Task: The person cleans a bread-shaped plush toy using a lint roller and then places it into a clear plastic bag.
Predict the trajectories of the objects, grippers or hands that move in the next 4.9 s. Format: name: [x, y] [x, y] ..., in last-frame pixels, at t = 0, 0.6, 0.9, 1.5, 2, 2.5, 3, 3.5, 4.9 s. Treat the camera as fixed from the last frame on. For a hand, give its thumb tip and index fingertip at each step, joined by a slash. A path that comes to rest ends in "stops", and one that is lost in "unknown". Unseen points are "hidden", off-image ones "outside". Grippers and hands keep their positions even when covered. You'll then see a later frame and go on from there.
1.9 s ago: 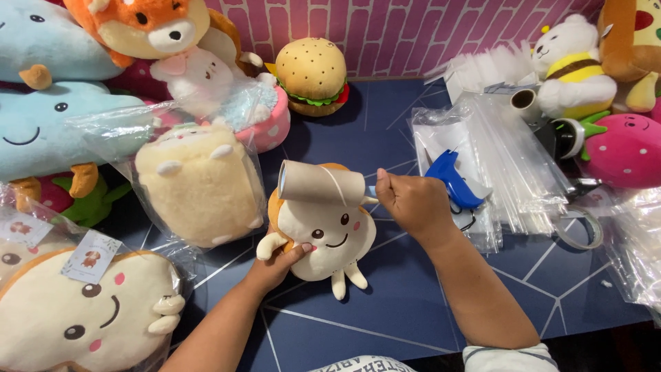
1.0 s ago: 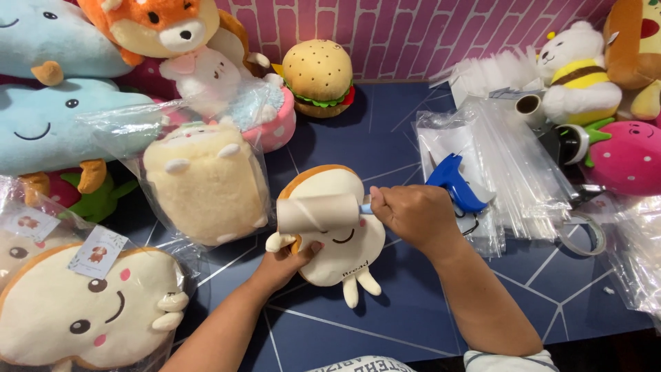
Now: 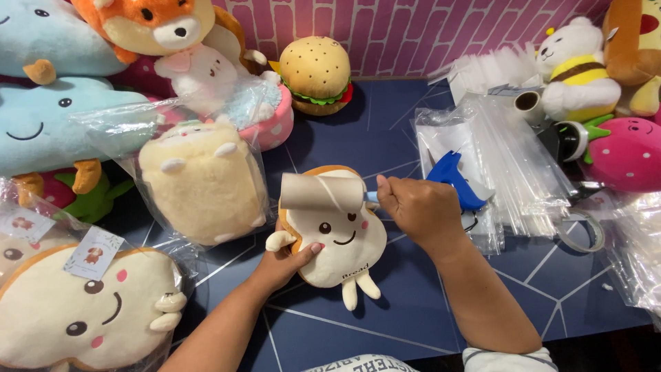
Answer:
lint roller with blue handle: [340, 193] [338, 209] [339, 206] [335, 189] [366, 189] [394, 209] [414, 178] stops
small paper tag with bear picture: hidden hidden hidden hidden hidden hidden hidden [499, 93] [355, 209]
left hand: [320, 245]/[300, 209] [320, 242]/[300, 209] [324, 245]/[301, 206] [320, 235]/[297, 203] [320, 211]/[305, 203] [312, 224]/[295, 208] [317, 239]/[299, 223] [308, 250]/[284, 193] [316, 231]/[317, 197]
right hand: [377, 179]/[403, 208] [371, 188]/[400, 215] [374, 185]/[403, 214] [376, 175]/[402, 203] [397, 206]/[406, 202] [408, 230]/[408, 213] [514, 131]/[516, 126] [500, 98]/[505, 94] [364, 218]/[365, 199]

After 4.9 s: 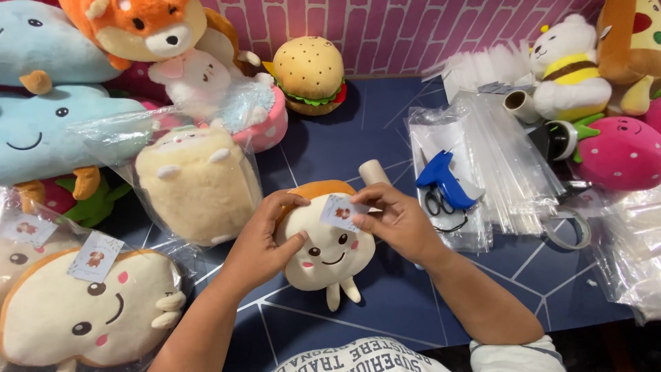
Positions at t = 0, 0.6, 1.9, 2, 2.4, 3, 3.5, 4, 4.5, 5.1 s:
small bread-shaped plush toy: [325, 240] [329, 251] [332, 243] [333, 241] [333, 239] [329, 247] [330, 254] [335, 250] stops
small paper tag with bear picture: [343, 212] [330, 225] [333, 222] [333, 220] [333, 220] [334, 223] [350, 234] [353, 226] stops
blue tagging gun: [445, 181] [445, 181] [445, 181] [445, 181] [445, 181] [439, 170] [402, 269] [390, 268] [375, 269] [366, 266]
left hand: [304, 233]/[306, 200] [328, 230]/[315, 189] [326, 219]/[316, 198] [327, 219]/[316, 197] [327, 217]/[316, 195] [328, 220]/[316, 199] [342, 232]/[329, 207] [349, 235]/[333, 213] [347, 244]/[338, 221] [343, 238]/[339, 228]
right hand: [351, 220]/[352, 201] [329, 202]/[319, 202] [549, 123]/[540, 122] [558, 136]/[544, 138] [536, 157]/[533, 157] [438, 187]/[454, 156] [386, 263]/[385, 244] [372, 265]/[375, 239] [367, 255]/[371, 239] [362, 253]/[367, 236]

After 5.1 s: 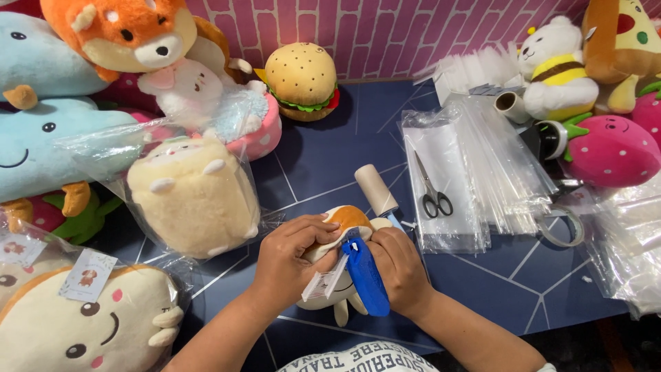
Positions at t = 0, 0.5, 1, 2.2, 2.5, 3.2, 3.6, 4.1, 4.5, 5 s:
small bread-shaped plush toy: [333, 258] [331, 260] [330, 262] [323, 246] [324, 245] [327, 267] [329, 263] [337, 261] [337, 261] [331, 262]
small paper tag with bear picture: [353, 234] hidden hidden [319, 219] [345, 226] [341, 230] [341, 222] [338, 217] stops
blue tagging gun: [365, 274] [367, 271] [371, 269] [450, 202] [461, 206] stops
clear plastic bag: hidden hidden hidden hidden hidden [499, 163] [492, 154] [521, 156] [274, 255] [250, 273]
left hand: [341, 247]/[337, 238] [342, 255]/[338, 247] [342, 249]/[337, 244] [322, 267]/[289, 191] [314, 268]/[289, 197] [317, 263]/[292, 206] [311, 251]/[291, 211] [311, 261]/[293, 218] [280, 286]/[275, 232] [159, 296]/[196, 256]
right hand: [360, 261]/[365, 243] [366, 255]/[362, 238] [364, 257]/[367, 246] [460, 221]/[458, 173] [355, 261]/[361, 196] [529, 209]/[521, 205] [508, 183]/[515, 176] [563, 177]/[568, 174] outside [345, 240]/[346, 212]

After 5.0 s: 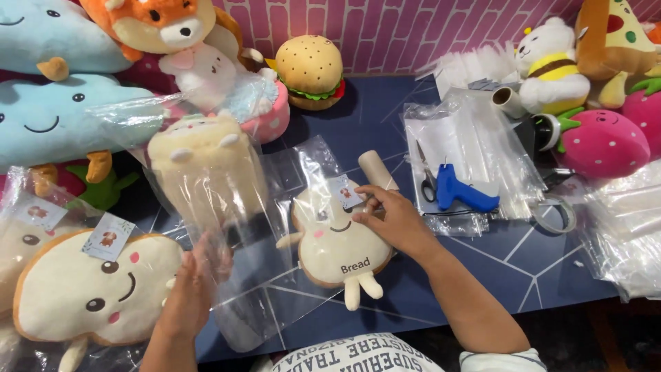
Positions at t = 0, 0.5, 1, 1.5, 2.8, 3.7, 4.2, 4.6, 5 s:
small bread-shaped plush toy: [341, 234] [332, 229] [342, 228] [344, 242] [379, 199] [351, 212] [340, 203] [338, 200] [342, 218]
small paper tag with bear picture: [345, 192] [343, 189] [356, 179] [317, 190] [434, 184] [368, 197] [353, 182] [342, 168] [349, 181]
clear plastic bag: [263, 243] [177, 278] [207, 276] [259, 295] [310, 277] [315, 289] [315, 277] [324, 268] [328, 271]
left hand: [183, 254]/[213, 227] [47, 310]/[5, 278] [276, 357]/[233, 248] [318, 268]/[285, 217] [331, 248]/[319, 207] [330, 228]/[319, 209] [311, 211]/[292, 167] [294, 205]/[284, 169] [294, 207]/[292, 179]
right hand: [354, 215]/[354, 191] [327, 274]/[318, 226] [366, 277]/[342, 240] [353, 236]/[358, 192] [368, 230]/[393, 210] [362, 251]/[392, 210] [372, 259]/[377, 197] [392, 225]/[391, 216] [400, 223]/[399, 226]

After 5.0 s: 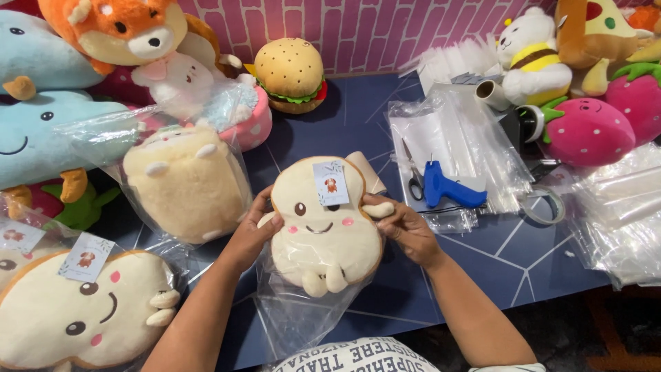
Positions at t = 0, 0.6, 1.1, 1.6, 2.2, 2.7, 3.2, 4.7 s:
small bread-shaped plush toy: [324, 222] [334, 231] [336, 236] [316, 236] [315, 253] [328, 267] [326, 267] [309, 233]
small paper tag with bear picture: [330, 184] [350, 198] [344, 192] [312, 195] [326, 221] [344, 236] [363, 251] [347, 257]
clear plastic bag: [313, 277] [334, 263] [337, 258] [319, 252] [318, 256] [328, 270] [328, 268] [306, 216]
left hand: [276, 214]/[275, 185] [296, 225]/[286, 208] [286, 202]/[291, 208] [298, 208]/[288, 205] [298, 250]/[262, 190] [315, 253]/[297, 212] [313, 250]/[297, 210] [227, 219]/[223, 222]
right hand: [384, 224]/[382, 227] [388, 185]/[381, 189] [381, 175]/[374, 176] [377, 163]/[371, 165] [366, 193]/[359, 205] [369, 247]/[363, 210] [358, 250]/[367, 237] [395, 142]/[380, 147]

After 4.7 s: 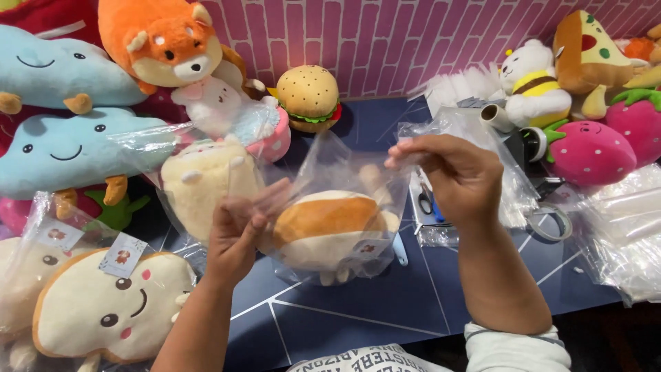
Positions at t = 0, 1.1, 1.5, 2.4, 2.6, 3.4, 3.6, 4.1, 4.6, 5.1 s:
small bread-shaped plush toy: [328, 234] [335, 191] [329, 200] [336, 217] [337, 223] stops
small paper tag with bear picture: [367, 249] [373, 194] hidden hidden hidden hidden hidden hidden hidden hidden
clear plastic bag: [330, 212] [339, 171] [334, 225] [337, 242] [337, 241] [338, 238] [338, 238] [335, 236] stops
left hand: [258, 215]/[255, 217] [281, 165]/[228, 119] [290, 296]/[306, 291] [287, 321]/[300, 316] [279, 323]/[289, 316] [288, 315]/[299, 312] [297, 312]/[295, 313] [290, 302]/[290, 300] [311, 304]/[307, 300] [302, 292]/[282, 301]
right hand: [411, 147]/[397, 151] [393, 120]/[384, 112] [402, 266]/[390, 264] [402, 309]/[398, 309] [403, 308]/[396, 305] [406, 301]/[396, 294] [400, 295]/[399, 296] [393, 295]/[389, 295] [385, 294]/[382, 290] [380, 285]/[380, 278]

